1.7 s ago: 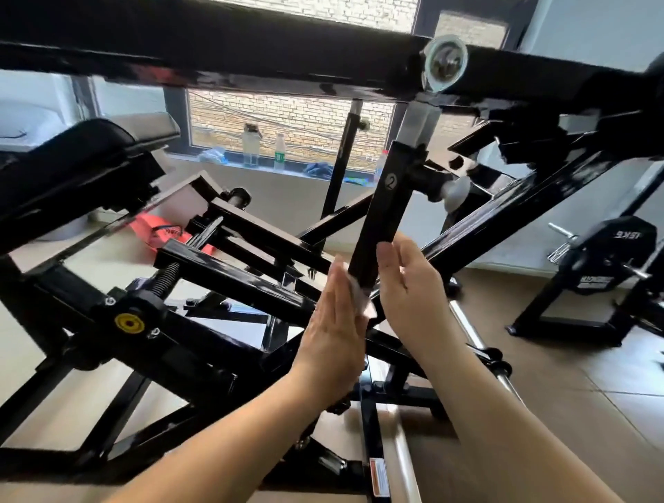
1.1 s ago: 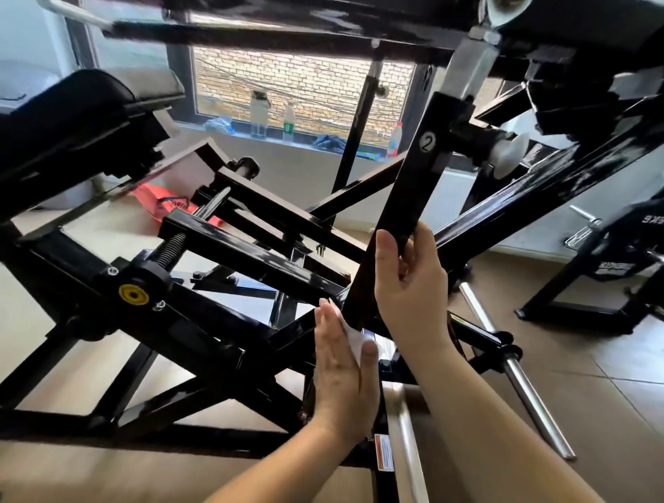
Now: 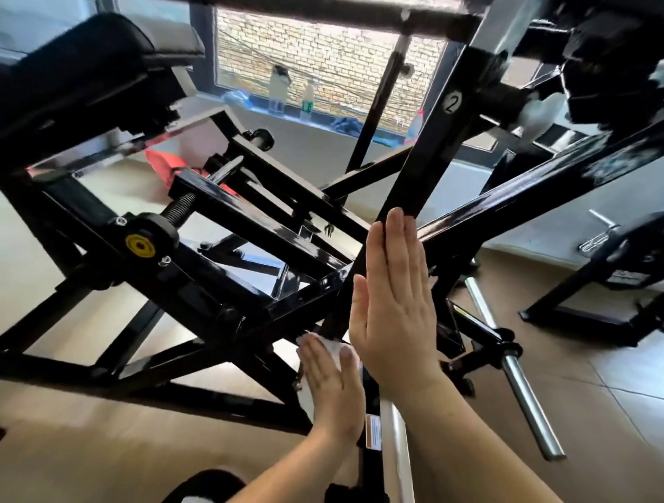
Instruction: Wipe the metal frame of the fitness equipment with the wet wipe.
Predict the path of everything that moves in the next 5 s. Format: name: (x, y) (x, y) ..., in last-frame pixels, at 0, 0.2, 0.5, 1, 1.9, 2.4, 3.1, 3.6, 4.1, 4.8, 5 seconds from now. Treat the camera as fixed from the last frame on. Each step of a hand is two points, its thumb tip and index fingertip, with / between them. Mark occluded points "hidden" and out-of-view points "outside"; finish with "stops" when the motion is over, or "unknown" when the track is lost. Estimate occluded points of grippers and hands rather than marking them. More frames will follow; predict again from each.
white wet wipe: (324, 368) (312, 375) (318, 372) (305, 361) (393, 328) (446, 364) (409, 233) (399, 213) (353, 303) (315, 376) (315, 382)
left hand: (342, 355)/(300, 334) (335, 351)/(295, 338) (341, 356)/(298, 336) (341, 342)/(311, 325) (395, 333)/(413, 337) (353, 282)/(364, 254) (353, 254)/(353, 202) (326, 273)/(326, 243) (290, 350)/(293, 323) (281, 382)/(277, 356) (277, 380)/(271, 355)
right hand: (363, 274)/(384, 227) (358, 276)/(387, 231) (353, 273)/(385, 233) (346, 273)/(386, 235) (391, 336)/(391, 313) (479, 319)/(470, 349) (386, 218)/(460, 176) (423, 182)/(462, 157) (320, 343)/(373, 311) (292, 385)/(339, 355) (290, 389)/(339, 359)

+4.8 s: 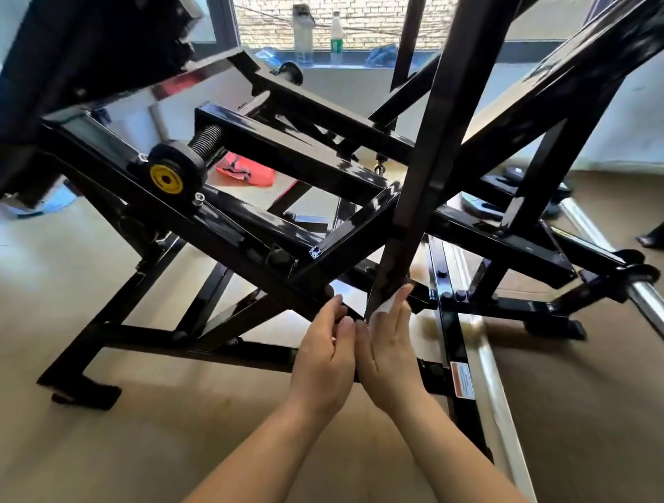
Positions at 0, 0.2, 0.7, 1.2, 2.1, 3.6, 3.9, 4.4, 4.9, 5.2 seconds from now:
white wet wipe: (384, 307) (385, 314) (374, 339) (363, 310) (334, 245) (370, 200) (338, 229) (328, 244) (351, 228) (371, 207)
left hand: (345, 317)/(337, 292) (340, 316)/(331, 292) (349, 314)/(343, 296) (378, 323)/(382, 318) (363, 255)/(345, 223) (381, 214)/(379, 183) (349, 232)/(335, 212) (337, 250)/(321, 228) (367, 239)/(352, 207) (378, 221)/(376, 188)
right hand: (358, 319)/(411, 281) (356, 324)/(411, 287) (384, 317)/(383, 295) (367, 295)/(364, 329) (384, 167)/(388, 94) (396, 177)/(389, 115) (399, 177)/(386, 116) (395, 176)/(388, 117) (397, 176)/(388, 114) (402, 174)/(387, 117)

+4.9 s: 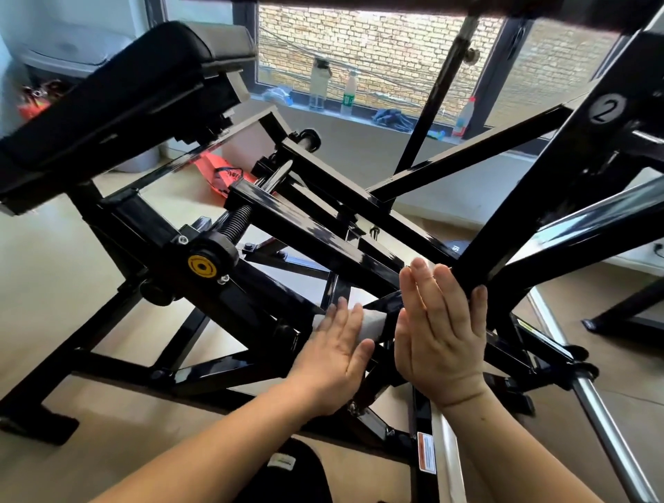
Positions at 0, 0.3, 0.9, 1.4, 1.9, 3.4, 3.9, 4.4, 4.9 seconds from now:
white wet wipe: (358, 325) (378, 311) (383, 313) (359, 330) (533, 369) (576, 203) (606, 198) outside outside
left hand: (371, 341)/(360, 303) (384, 327)/(384, 293) (387, 325)/(391, 291) (357, 335)/(362, 308) (511, 346)/(527, 342) (529, 333)/(527, 274) (587, 275)/(529, 210) (565, 256)/(537, 214) (585, 261)/(544, 212)
right hand: (410, 309)/(412, 264) (416, 310)/(411, 266) (410, 325)/(443, 274) (422, 296)/(475, 257) (523, 334)/(488, 303) (540, 230)/(544, 232) (597, 241)/(587, 216) outside outside

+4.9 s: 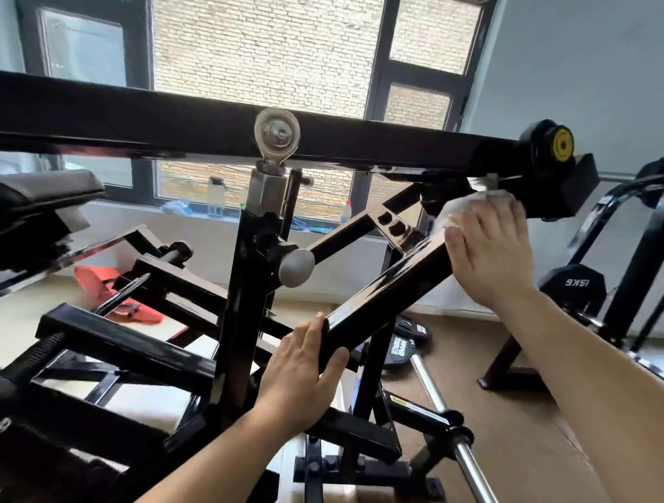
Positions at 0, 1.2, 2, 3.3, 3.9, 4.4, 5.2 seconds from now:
white wet wipe: (469, 209) (464, 205) (352, 304) (279, 378) outside outside outside
left hand: (341, 343)/(319, 305) (345, 360)/(315, 305) (325, 369)/(322, 310) outside/(238, 489) outside outside outside
right hand: (454, 228)/(463, 224) (445, 221)/(477, 200) (345, 322)/(369, 286) (279, 408)/(279, 363) outside outside/(89, 477) (75, 462)/(138, 468)

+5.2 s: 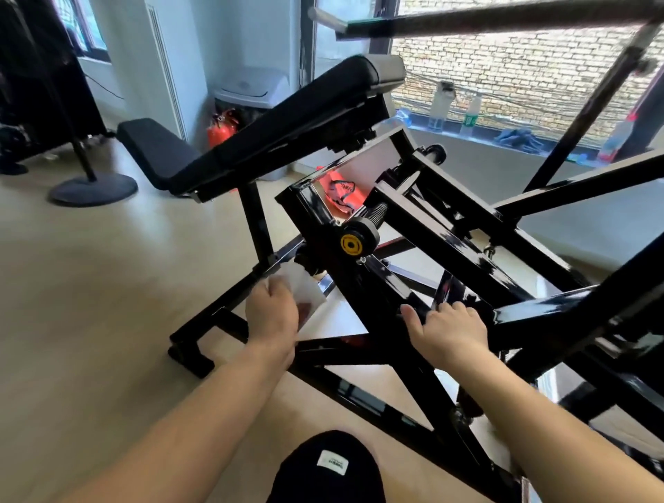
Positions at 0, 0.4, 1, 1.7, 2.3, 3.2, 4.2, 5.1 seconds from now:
white wet wipe: (297, 290) (313, 245) (299, 223) (333, 260) (326, 242) (343, 278) (370, 304) (375, 297)
left hand: (273, 276)/(288, 280) (348, 260)/(337, 236) (328, 231)/(294, 207) (351, 274)/(330, 247) (348, 247)/(323, 220) (370, 294)/(342, 260) (389, 332)/(371, 293) (388, 320)/(380, 281)
right hand: (407, 304)/(432, 328) (351, 222)/(354, 201) (356, 222)/(354, 206) (365, 218)/(355, 205) (371, 212)/(357, 203) (361, 224)/(354, 204) (439, 282)/(413, 278) (428, 315)/(449, 331)

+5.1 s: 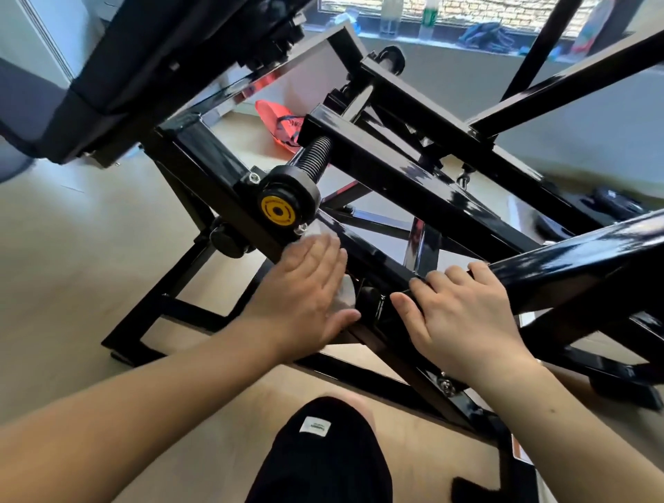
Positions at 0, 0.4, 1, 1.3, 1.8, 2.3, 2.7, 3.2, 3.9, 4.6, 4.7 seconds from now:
white wet wipe: (330, 272) (332, 268) (374, 285) (397, 294) (335, 286) (301, 298) (314, 299) (314, 281) (355, 316) (401, 360) (415, 365)
left hand: (350, 301)/(335, 249) (371, 296)/(337, 251) (448, 279)/(444, 270) (431, 329)/(444, 297) (354, 327)/(359, 292) (336, 282)/(284, 256) (347, 298)/(292, 269) (348, 300)/(294, 275) (388, 337)/(337, 308) (438, 379)/(385, 355) (448, 394)/(399, 367)
right hand: (401, 289)/(429, 299) (403, 284)/(433, 299) (442, 269)/(441, 227) (419, 279)/(424, 256) (418, 282)/(423, 277) (361, 292)/(356, 271) (338, 294)/(341, 277) (343, 262)/(345, 268) (411, 303)/(430, 279) (487, 399)/(465, 405) (474, 400)/(457, 376)

